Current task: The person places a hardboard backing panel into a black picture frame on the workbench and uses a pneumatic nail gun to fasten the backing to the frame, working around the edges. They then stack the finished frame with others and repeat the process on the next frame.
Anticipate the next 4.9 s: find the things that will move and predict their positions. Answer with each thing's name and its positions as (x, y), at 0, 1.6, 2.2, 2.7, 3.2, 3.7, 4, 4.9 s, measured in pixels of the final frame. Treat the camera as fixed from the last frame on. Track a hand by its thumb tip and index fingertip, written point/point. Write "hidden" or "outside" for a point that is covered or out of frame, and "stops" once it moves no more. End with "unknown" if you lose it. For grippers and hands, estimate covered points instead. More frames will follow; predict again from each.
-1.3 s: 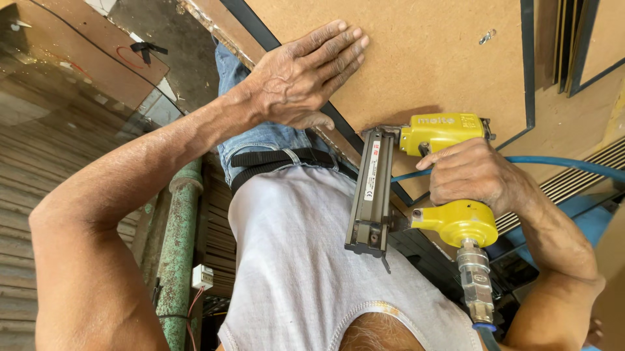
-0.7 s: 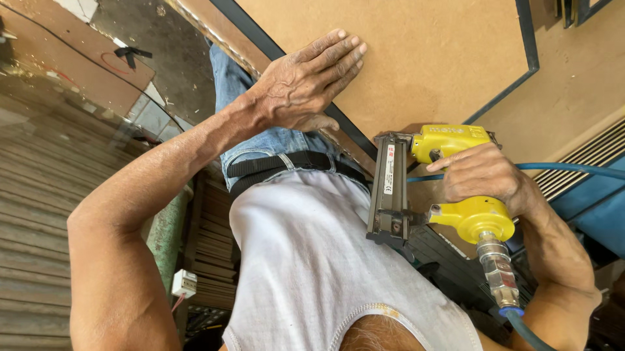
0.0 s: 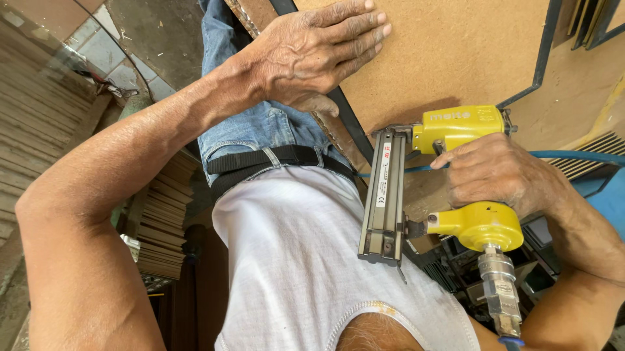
yellow pneumatic nail gun: (449, 179) (423, 167) (421, 177) (417, 167) (407, 207) (372, 202) (370, 198) (397, 197)
black picture frame with hardboard backing: (435, 49) outside outside outside stops
left hand: (321, 115)/(374, 38) outside outside outside (411, 91)/(457, 53) (406, 108)/(470, 74) (375, 120)/(444, 93) (421, 80)/(476, 48)
right hand: (454, 216)/(459, 202) (425, 165)/(433, 173) (426, 175)/(428, 181) (407, 163)/(419, 169) (400, 213)/(404, 215) (365, 205)/(367, 209) (365, 191)/(372, 197) (390, 200)/(401, 197)

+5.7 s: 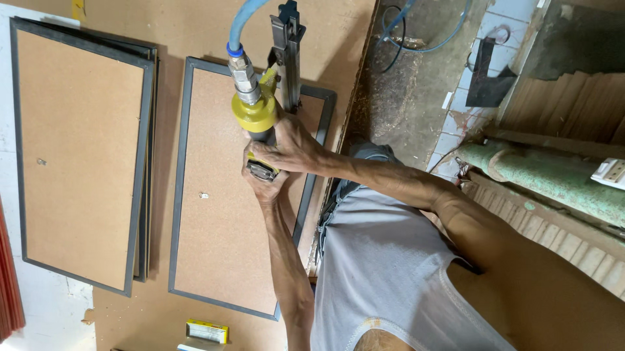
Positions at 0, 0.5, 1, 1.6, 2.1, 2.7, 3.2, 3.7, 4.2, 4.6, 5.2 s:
yellow pneumatic nail gun: (264, 109) (262, 114) (228, 106) (201, 93) (234, 106) (279, 35) (212, 57) (211, 61) (208, 137) (201, 141) (202, 141)
left hand: (286, 161)/(261, 138) (289, 168)/(267, 149) (261, 155)/(231, 137) (233, 151)/(206, 127) (260, 161)/(219, 151) (212, 172)/(201, 168) (221, 175)/(213, 164) (218, 180)/(213, 171) (219, 176)/(212, 168) (213, 176)/(209, 168) (216, 171)/(216, 165)
right hand: (250, 145)/(254, 113) (250, 148)/(251, 113) (219, 143)/(218, 110) (187, 129)/(189, 101) (230, 137)/(223, 118) (278, 43)/(280, 24) (218, 64)/(212, 54) (216, 69)/(211, 59) (218, 146)/(212, 136) (209, 147)/(203, 137) (213, 147)/(205, 139)

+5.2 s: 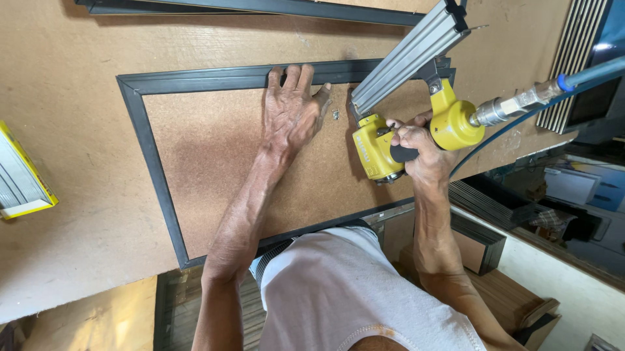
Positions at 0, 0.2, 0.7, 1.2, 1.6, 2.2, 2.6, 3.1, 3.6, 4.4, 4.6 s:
yellow pneumatic nail gun: (414, 117) (411, 118) (388, 119) (328, 110) (333, 109) (273, 85) (234, 69) (245, 159) (245, 169) (353, 31) (346, 58)
left hand: (326, 99)/(324, 92) (308, 98)/(309, 69) (208, 82)/(159, 34) (236, 74)/(230, 59) (239, 70)/(237, 56) (210, 206)/(167, 185) (205, 218)/(176, 199) (205, 214)/(174, 196) (204, 209)/(172, 193) (257, 230)/(208, 186) (255, 233)/(205, 189)
right hand: (411, 132)/(419, 122) (407, 128)/(418, 120) (386, 133)/(399, 118) (328, 124)/(337, 105) (330, 124)/(342, 106) (292, 112)/(289, 105) (254, 93)/(250, 92) (268, 186)/(268, 182) (263, 186)/(263, 190) (356, 56)/(361, 51) (355, 85)/(369, 80)

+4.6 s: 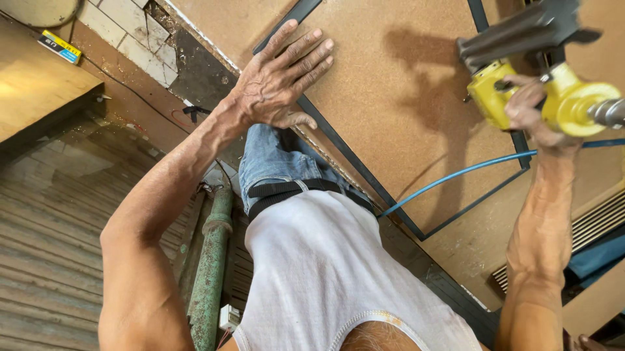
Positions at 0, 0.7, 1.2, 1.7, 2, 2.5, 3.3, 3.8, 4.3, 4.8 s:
yellow pneumatic nail gun: (537, 86) (403, 153) (420, 166) (443, 206) (442, 206) (463, 242) (467, 249) (492, 243) (477, 230) (464, 226)
black picture frame with hardboard backing: (405, 93) (405, 93) (405, 93) (405, 93) (405, 93) (405, 93) (405, 93) (420, 139) (454, 123) (574, 25)
left hand: (315, 132)/(330, 56) (315, 139)/(347, 59) (318, 138)/(343, 62) (346, 171)/(374, 120) (349, 172)/(376, 118) (360, 182)/(389, 138) (359, 191)/(388, 147) (364, 158)/(374, 150) (422, 175)/(424, 169) outside
right hand: (517, 110)/(526, 118) (411, 178)/(417, 166) (422, 191)/(430, 180) (442, 231)/(448, 220) (445, 232)/(449, 220) (464, 265)/(469, 256) (477, 273)/(477, 264) (481, 255)/(487, 251) (474, 231)/(483, 233) (466, 221)/(476, 229)

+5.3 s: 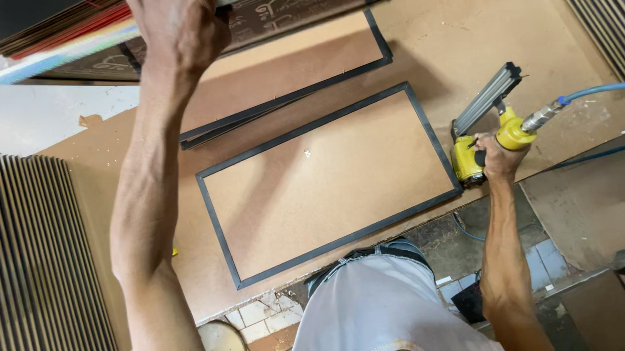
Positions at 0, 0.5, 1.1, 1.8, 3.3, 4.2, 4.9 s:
yellow pneumatic nail gun: (488, 137) (493, 141) (494, 147) (495, 142) (473, 246) (424, 188) (404, 167)
black picture frame with hardboard backing: (261, 85) (252, 76) (250, 71) (252, 63) (263, 52) stops
right hand: (483, 129)/(492, 126) (489, 139)/(501, 137) (488, 146)/(504, 141) (490, 137)/(503, 134) (472, 265)/(477, 250) (416, 182)/(424, 176) (391, 173)/(406, 166)

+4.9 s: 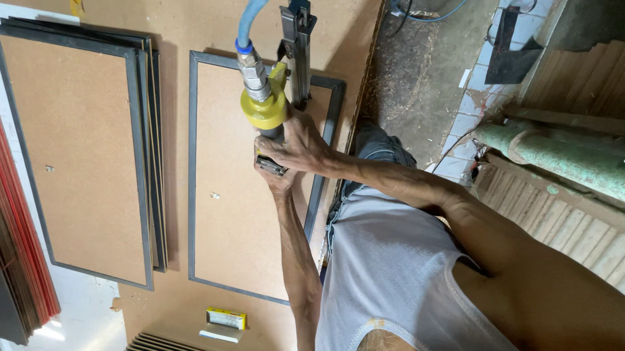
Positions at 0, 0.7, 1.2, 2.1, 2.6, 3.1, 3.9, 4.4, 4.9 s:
yellow pneumatic nail gun: (271, 107) (257, 112) (195, 93) (210, 96) (284, 43) (229, 38) (204, 69) (201, 139) (200, 143)
left hand: (301, 158)/(277, 140) (288, 149)/(268, 145) (235, 140)/(197, 115) (256, 139)/(222, 123) (212, 182)/(195, 189) (214, 174)/(205, 187) (216, 170)/(208, 183) (213, 166)/(202, 177) (210, 166)/(200, 175)
right hand: (258, 139)/(263, 116) (246, 143)/(249, 113) (189, 125)/(185, 83) (207, 134)/(199, 99) (281, 42)/(291, 31) (231, 40)/(227, 27) (205, 76)/(196, 59) (205, 144)/(196, 131) (207, 150)/(196, 138)

